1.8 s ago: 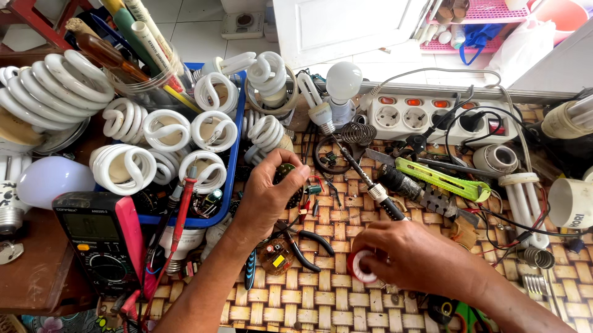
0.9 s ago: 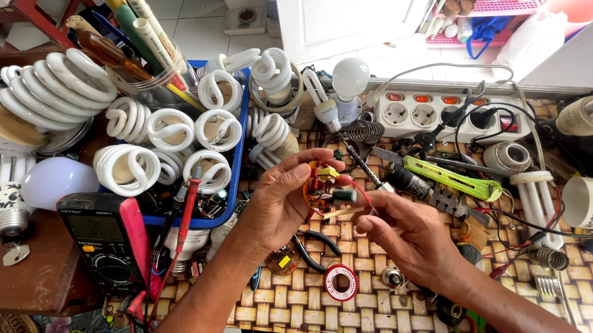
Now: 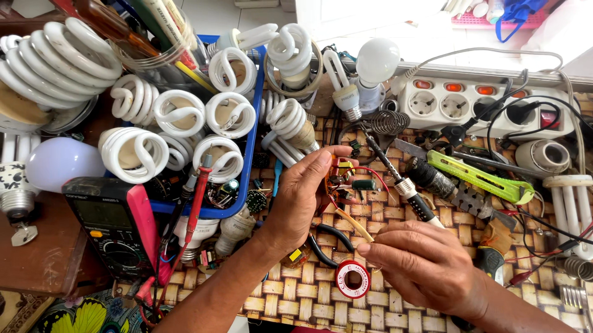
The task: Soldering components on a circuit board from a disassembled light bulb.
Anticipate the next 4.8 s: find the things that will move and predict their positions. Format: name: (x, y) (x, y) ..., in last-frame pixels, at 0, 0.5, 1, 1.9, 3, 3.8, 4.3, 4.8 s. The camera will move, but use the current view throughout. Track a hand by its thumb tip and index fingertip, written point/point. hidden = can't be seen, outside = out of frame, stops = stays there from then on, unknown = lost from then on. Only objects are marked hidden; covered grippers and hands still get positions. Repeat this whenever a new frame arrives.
round circuit board with red wires: (340, 180) (330, 171) (332, 181) (332, 188) (343, 189) (350, 193) (355, 207) (368, 228)
left hand: (328, 156)/(350, 153) (313, 148)/(338, 141) (316, 150)/(355, 153) (323, 152)/(361, 171) (327, 161)/(357, 165) (336, 168)/(370, 176) (336, 179)/(377, 187) (360, 195)/(381, 214)
right hand: (375, 263)/(363, 247) (395, 222)/(386, 210) (378, 241)/(370, 231) (357, 249)/(357, 241) (367, 260)/(359, 245) (388, 246)/(382, 234) (445, 254)/(405, 231) (390, 225)/(390, 217)

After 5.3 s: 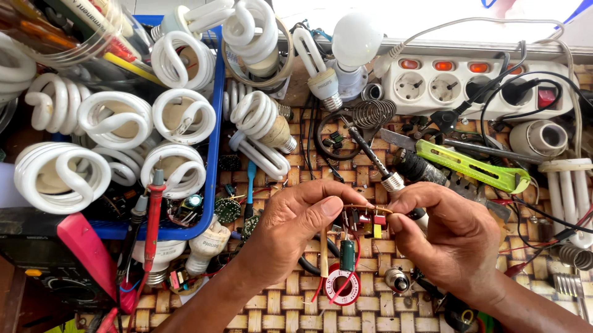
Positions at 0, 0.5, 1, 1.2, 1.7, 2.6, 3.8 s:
round circuit board with red wires: (361, 216) (362, 215) (359, 206) (359, 206) (356, 213) (355, 209) (344, 215)
left hand: (339, 204)/(363, 204) (340, 205)/(356, 205) (330, 202)/(344, 196) (332, 201)/(344, 196) (328, 202)/(357, 177) (325, 188)/(350, 177) (356, 229)/(352, 174)
right hand: (395, 213)/(399, 216) (391, 213)/(393, 212) (398, 237)/(385, 192) (373, 232)/(383, 189) (370, 252)/(379, 190) (377, 239)/(382, 227) (375, 228)/(368, 210)

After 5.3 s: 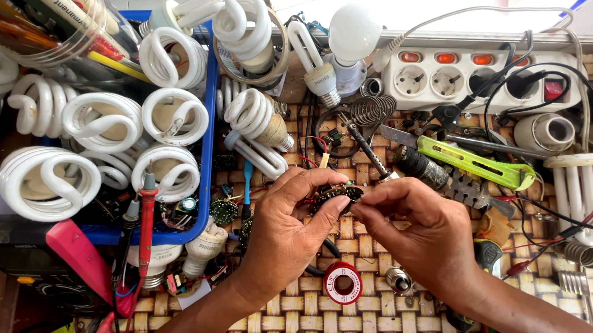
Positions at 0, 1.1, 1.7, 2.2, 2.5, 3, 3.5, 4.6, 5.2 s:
round circuit board with red wires: (335, 197) (336, 196) (344, 198) (341, 200) (341, 200) (341, 198) (342, 198) (316, 188) (304, 183)
soldering iron: (388, 177) (388, 177) (388, 177) (388, 177) (388, 177) (388, 177) (388, 177) (390, 184) (414, 188)
left hand: (344, 200)/(346, 183) (343, 194)/(340, 176) (357, 202)/(348, 182) (348, 197)/(347, 182) (352, 199)/(348, 182) (349, 197)/(347, 179) (349, 195)/(341, 177) (320, 180)/(309, 167) (310, 175)/(299, 164)
right hand: (358, 211)/(368, 202) (367, 204)/(369, 195) (356, 208)/(372, 209) (350, 214)/(369, 218) (356, 212)/(362, 219) (355, 211)/(364, 221) (356, 209)/(363, 217) (378, 202)/(403, 179) (415, 205)/(431, 181)

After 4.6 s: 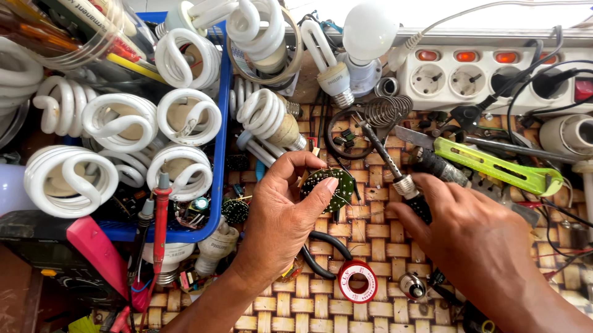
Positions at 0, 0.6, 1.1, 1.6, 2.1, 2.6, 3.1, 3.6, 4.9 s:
round circuit board with red wires: (329, 190) (317, 184) (316, 183) (317, 183) (317, 182) stops
soldering iron: (406, 187) (430, 190) (443, 201) (440, 202) (437, 202) (432, 197) stops
right hand: (392, 205)/(420, 182) (431, 208)/(449, 185) (428, 221)/(454, 188) (425, 221)/(451, 192) (423, 217)/(449, 190) (418, 212)/(447, 192) (416, 210)/(443, 195) stops

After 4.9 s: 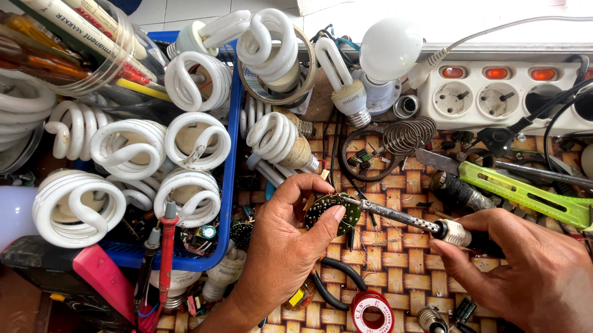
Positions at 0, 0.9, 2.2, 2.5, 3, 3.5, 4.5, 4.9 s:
round circuit board with red wires: (333, 214) (333, 213) (363, 225) (365, 227) (363, 229) (360, 231) (329, 222) (328, 225)
soldering iron: (452, 232) (453, 233) (420, 237) (416, 233) (415, 233) (414, 233) (480, 225) (475, 227)
left hand: (339, 211)/(330, 193) (339, 211)/(331, 193) (370, 228)/(363, 199) (369, 227)/(366, 202) (365, 225)/(368, 201) (366, 225)/(370, 203) (339, 218)/(351, 201) (340, 221)/(352, 205)
right hand: (436, 239)/(465, 227) (437, 241)/(464, 228) (394, 247)/(407, 251) (388, 245)/(404, 248) (386, 247)/(402, 246) (385, 247)/(407, 250) (456, 232)/(482, 212) (448, 233)/(476, 215)

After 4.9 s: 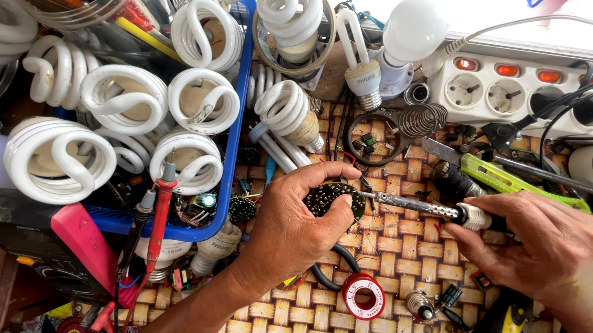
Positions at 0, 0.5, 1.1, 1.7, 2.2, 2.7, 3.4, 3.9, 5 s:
round circuit board with red wires: (334, 203) (336, 199) (338, 197) (343, 198) stops
soldering iron: (473, 216) (471, 214) (468, 212) (467, 214) (463, 216) (450, 217) (448, 219) (449, 220) (452, 219)
left hand: (347, 199)/(359, 185) (346, 197)/(360, 178) (347, 194)/(357, 173) (350, 194)/(346, 175) (348, 193)/(343, 171) (346, 191)/(339, 170) (345, 193)/(339, 172) (346, 192)/(339, 171) (348, 192)/(344, 170)
right hand: (446, 222)/(475, 205) (441, 225)/(479, 202) (438, 221)/(476, 203) (436, 220)/(476, 204) (435, 223)/(473, 209) (429, 225)/(458, 210) stops

